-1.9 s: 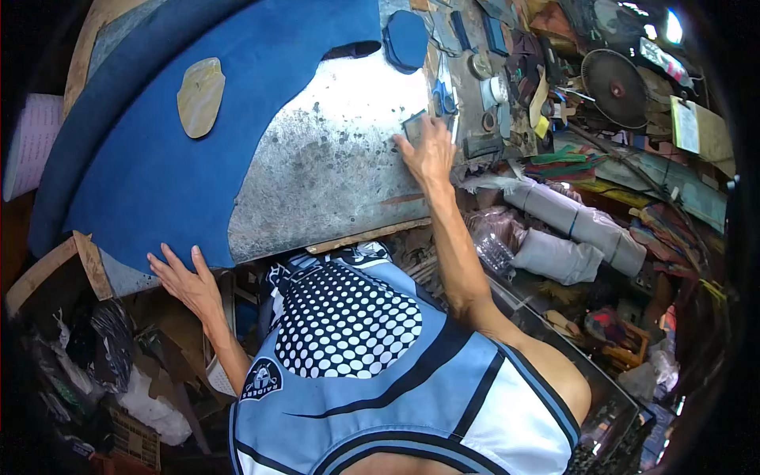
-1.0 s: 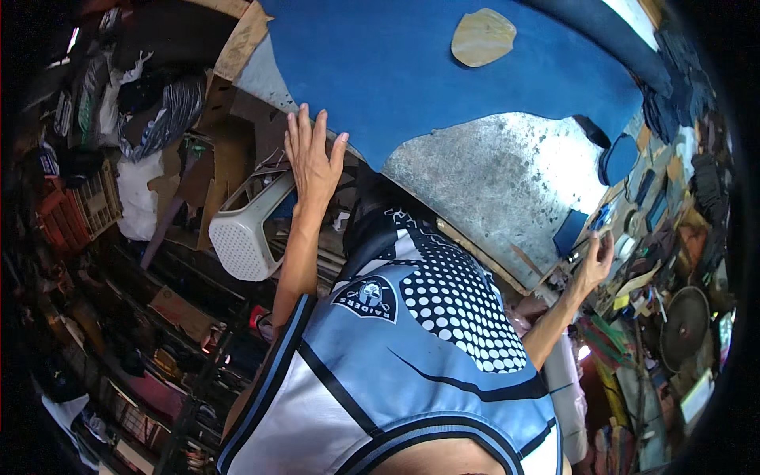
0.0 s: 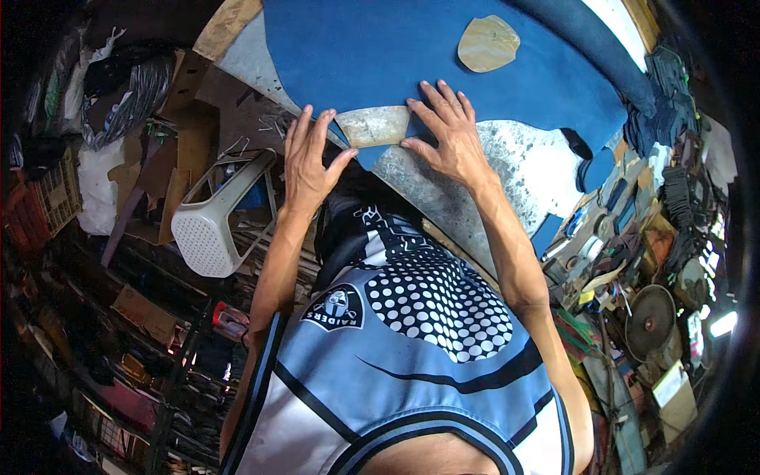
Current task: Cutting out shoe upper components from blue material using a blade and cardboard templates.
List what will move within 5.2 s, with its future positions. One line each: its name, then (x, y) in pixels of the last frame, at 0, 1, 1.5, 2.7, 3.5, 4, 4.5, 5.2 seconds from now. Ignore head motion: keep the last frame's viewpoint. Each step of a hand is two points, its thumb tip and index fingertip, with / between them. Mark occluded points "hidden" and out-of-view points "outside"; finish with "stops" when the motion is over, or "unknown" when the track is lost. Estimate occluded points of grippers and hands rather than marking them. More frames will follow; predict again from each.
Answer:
four-sided grey cardboard template: (374, 126) (367, 130) (423, 148) (385, 126) (357, 111) (373, 96) (389, 122) (385, 115)
metal-handled cutting knife: hidden hidden hidden hidden (544, 231) (544, 231) (584, 243) (335, 143)
left hand: (350, 152)/(328, 109) (344, 149)/(335, 128) (406, 192)/(399, 178) (351, 160)/(354, 132) (335, 128)/(332, 116) (358, 118)/(359, 107) (432, 90)/(381, 91) (426, 64)/(392, 85)
right hand: (407, 142)/(415, 100) (403, 136)/(407, 99) (445, 164)/(438, 150) (429, 131)/(427, 120) (423, 126)/(422, 123) (567, 211)/(567, 216) (571, 247)/(579, 244) (350, 148)/(357, 127)

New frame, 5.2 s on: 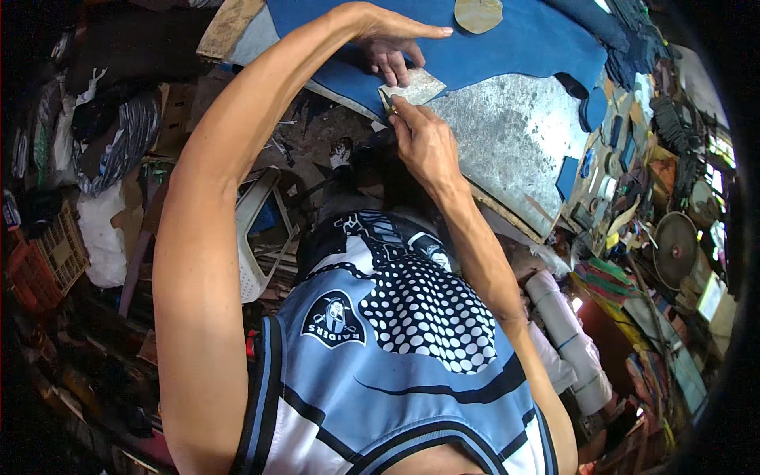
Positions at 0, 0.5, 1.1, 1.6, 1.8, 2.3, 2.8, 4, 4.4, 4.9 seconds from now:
four-sided grey cardboard template: (414, 89) (433, 85) (439, 84) (430, 89) (433, 87) (429, 86) (419, 86) (404, 102) stops
metal-handled cutting knife: (391, 108) (408, 99) (414, 102) (413, 128) (422, 141) (471, 85) (446, 76) (412, 81) stops
left hand: (449, 35)/(410, 64) (469, 37)/(428, 68) (393, 94)/(434, 75) (391, 103)/(427, 84) (395, 95)/(431, 81) (427, 112)/(427, 101) (418, 107)/(426, 91) (449, 126)/(433, 105) (452, 130)/(436, 100) (449, 130)/(431, 112)
right hand: (396, 118)/(397, 99) (411, 111)/(411, 93) (416, 115)/(413, 97) (418, 142)/(418, 126) (424, 156)/(424, 137) (466, 91)/(463, 76) (449, 86)/(440, 70) (420, 81)/(404, 75) (421, 86)/(400, 80) (420, 87)/(398, 80)

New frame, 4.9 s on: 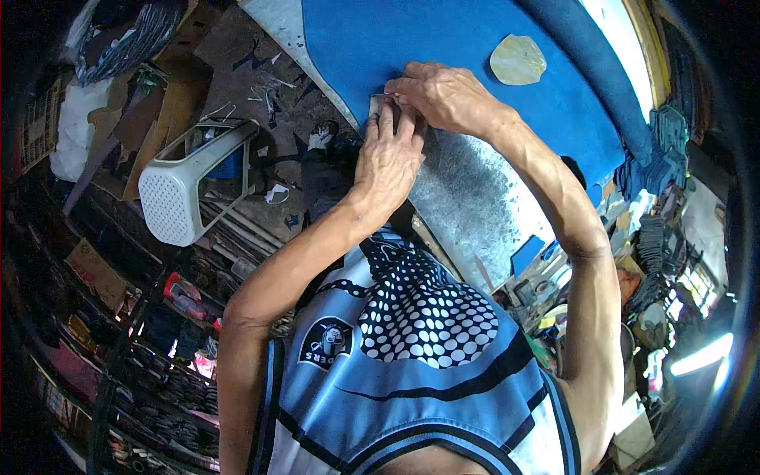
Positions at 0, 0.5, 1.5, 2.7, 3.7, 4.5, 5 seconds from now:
four-sided grey cardboard template: (387, 113) (405, 121) (439, 99) (402, 148) (406, 201) (349, 303) (316, 341)
metal-handled cutting knife: (393, 96) (418, 103) (452, 86) (396, 128) (384, 198) (368, 232) (373, 253)
left hand: (420, 157)/(411, 131) (430, 170)/(423, 139) (409, 144)/(412, 117) (369, 154)/(383, 118) (379, 168)/(390, 154) (340, 212)/(341, 198) (327, 240)/(335, 225)
right hand: (409, 102)/(391, 86) (433, 108)/(417, 94) (460, 89)/(448, 75) (393, 135)/(402, 118) (381, 205)/(389, 191) (364, 232)/(394, 213) (364, 251)/(398, 230)

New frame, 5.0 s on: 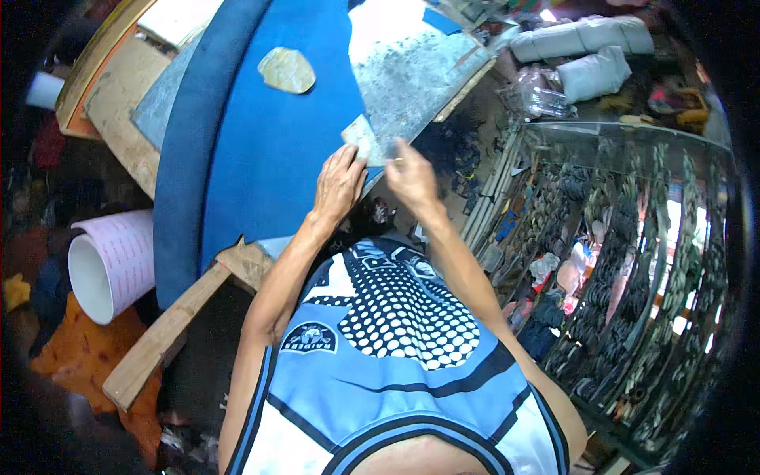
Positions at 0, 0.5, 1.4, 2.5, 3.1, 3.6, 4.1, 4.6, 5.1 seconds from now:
four-sided grey cardboard template: (363, 140) (360, 180) outside (490, 4) (495, 102) stops
rounded tan cardboard template: (286, 70) (286, 70) (286, 70) (286, 70) (415, 51) (448, 60) (455, 73) (357, 69) (321, 86)
metal-handled cutting knife: (395, 160) (396, 181) (508, 14) (508, 29) (419, 35) (448, 71) (464, 89) (380, 59) (348, 71)
four-sided blue leather cutout: hidden (356, 189) outside hidden (477, 91) stops
left hand: (366, 172)/(364, 159) (346, 205)/(337, 182) (481, 31)/(477, 7) (458, 63)/(452, 60) (260, 67)/(255, 59) (316, 65)/(296, 48) (403, 99)/(391, 75) (250, 107)/(224, 104) (307, 94)/(275, 75)
right hand: (389, 160)/(398, 138) (386, 182)/(388, 173) (511, 16)/(507, 13) (495, 24)/(493, 25) (397, 34)/(424, 30) (442, 51)/(446, 52) (457, 68)/(460, 69) (359, 47)/(360, 40) (327, 60)/(326, 54)

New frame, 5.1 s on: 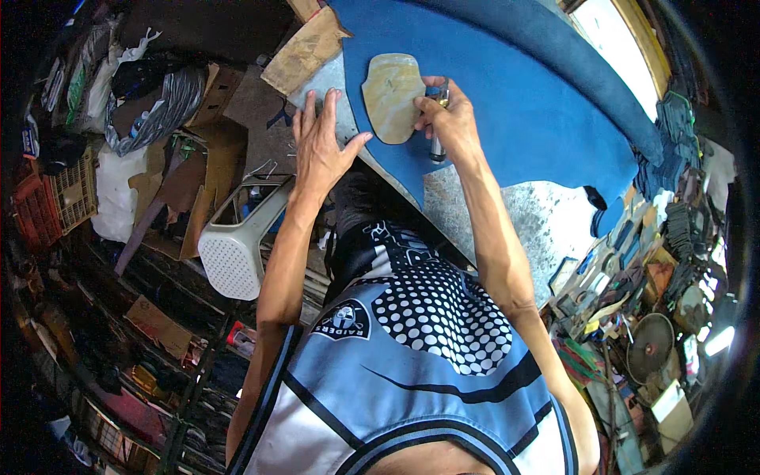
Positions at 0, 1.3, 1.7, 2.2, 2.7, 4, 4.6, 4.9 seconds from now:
rounded tan cardboard template: (394, 97) (373, 108) (361, 105) (372, 101) (381, 111) (395, 103) (390, 100) (403, 92)
metal-handled cutting knife: (438, 131) (428, 104) (412, 99) (516, 130) (384, 149) (364, 114) (380, 156) (400, 151)
left hand: (367, 135)/(334, 88) (360, 145)/(337, 100) (349, 141)/(326, 97) (359, 135)/(354, 110) (415, 92)/(389, 101) (434, 99)/(406, 93) (363, 135)/(383, 117) (376, 131)/(394, 110)
right hand: (419, 98)/(423, 82) (415, 110)/(405, 88) (403, 109)/(392, 87) (502, 88)/(504, 88) (387, 163)/(381, 140) (369, 129)/(369, 110) (381, 157)/(380, 138) (401, 155)/(400, 136)

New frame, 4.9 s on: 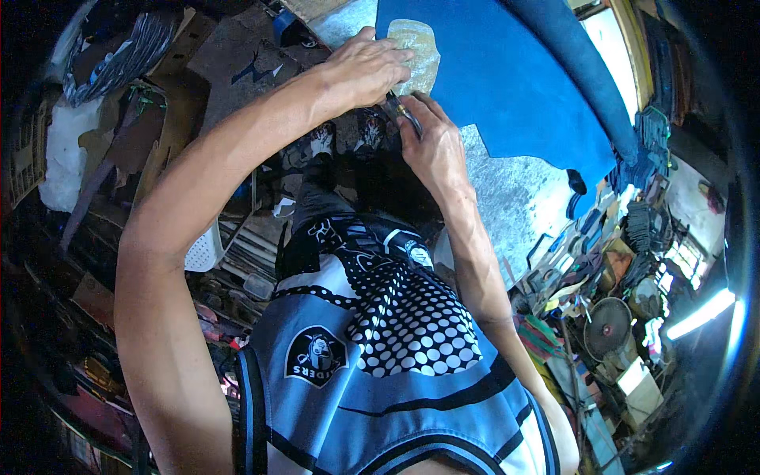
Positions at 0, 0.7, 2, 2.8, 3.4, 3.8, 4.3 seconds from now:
rounded tan cardboard template: (413, 56) (385, 63) (386, 63) (380, 56) (379, 56) (387, 59) (392, 60)
metal-handled cutting knife: (405, 115) (388, 131) (412, 113) (413, 98) (421, 79) (430, 61) (438, 43)
left hand: (375, 92)/(400, 73) (363, 100)/(372, 81) (376, 103)/(377, 85) (386, 102)/(385, 85) (384, 103)/(397, 78) (389, 105)/(401, 81) (394, 106)/(404, 83)
right hand: (405, 120)/(407, 99) (395, 141)/(388, 120) (429, 118)/(409, 108) (430, 92)/(406, 90) (435, 74)/(411, 75) (442, 58)/(417, 59) (447, 44)/(427, 46)

